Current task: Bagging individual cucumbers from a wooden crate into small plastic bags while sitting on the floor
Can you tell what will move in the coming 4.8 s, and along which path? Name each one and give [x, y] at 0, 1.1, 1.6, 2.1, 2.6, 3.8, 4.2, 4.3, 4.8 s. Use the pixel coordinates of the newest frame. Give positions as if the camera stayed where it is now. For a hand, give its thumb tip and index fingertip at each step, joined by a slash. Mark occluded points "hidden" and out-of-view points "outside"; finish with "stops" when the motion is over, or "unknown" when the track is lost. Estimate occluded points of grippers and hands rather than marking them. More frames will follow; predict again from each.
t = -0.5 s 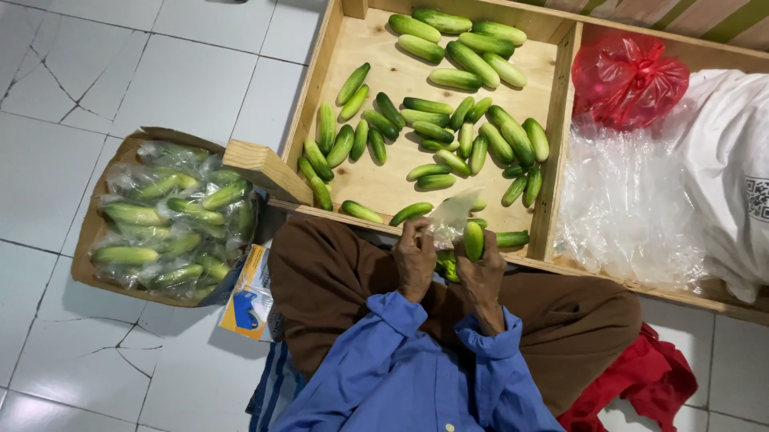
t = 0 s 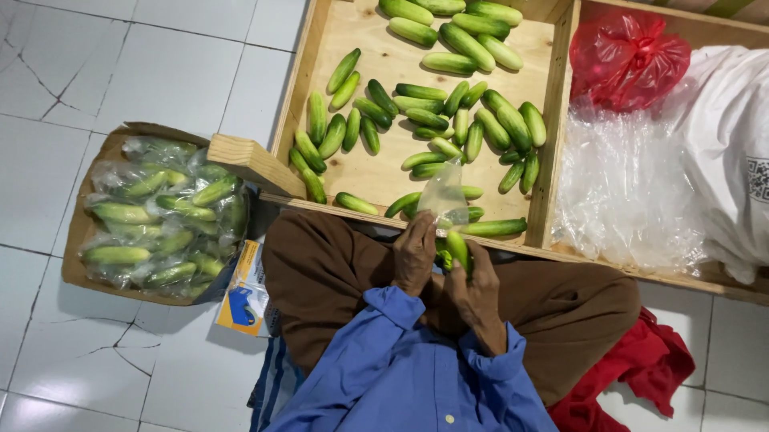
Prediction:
small clear plastic bag: [442, 199] [456, 211] [457, 214] [474, 206] [472, 209] [474, 208] [472, 214] [470, 223] [480, 220]
left hand: [434, 222]/[436, 220] [447, 237]/[452, 234] [455, 232]/[450, 219] [460, 191]/[469, 186] [457, 193]/[463, 186] [477, 195]/[470, 195] [481, 196]/[470, 197] [484, 201]/[474, 201] [484, 211]/[483, 205]
right hand: [456, 261]/[468, 240] [453, 250]/[465, 248] [467, 236]/[476, 240] [496, 205]/[497, 183] [492, 206]/[490, 198] [490, 202]/[495, 193] [486, 210]/[499, 187] [487, 213]/[504, 176] [492, 213]/[498, 207]

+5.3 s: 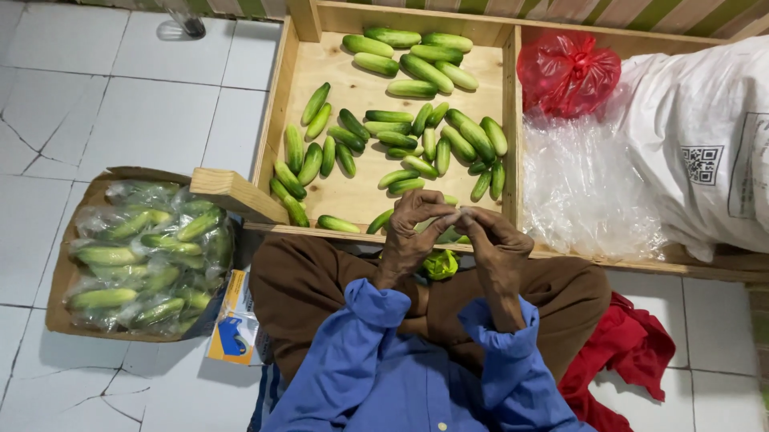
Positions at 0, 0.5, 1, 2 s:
small clear plastic bag: [451, 226] [445, 226] [431, 246] [428, 253]
right hand: [464, 217]/[465, 210] [462, 219]/[468, 211] [455, 239]/[464, 202] [457, 235]/[464, 225]

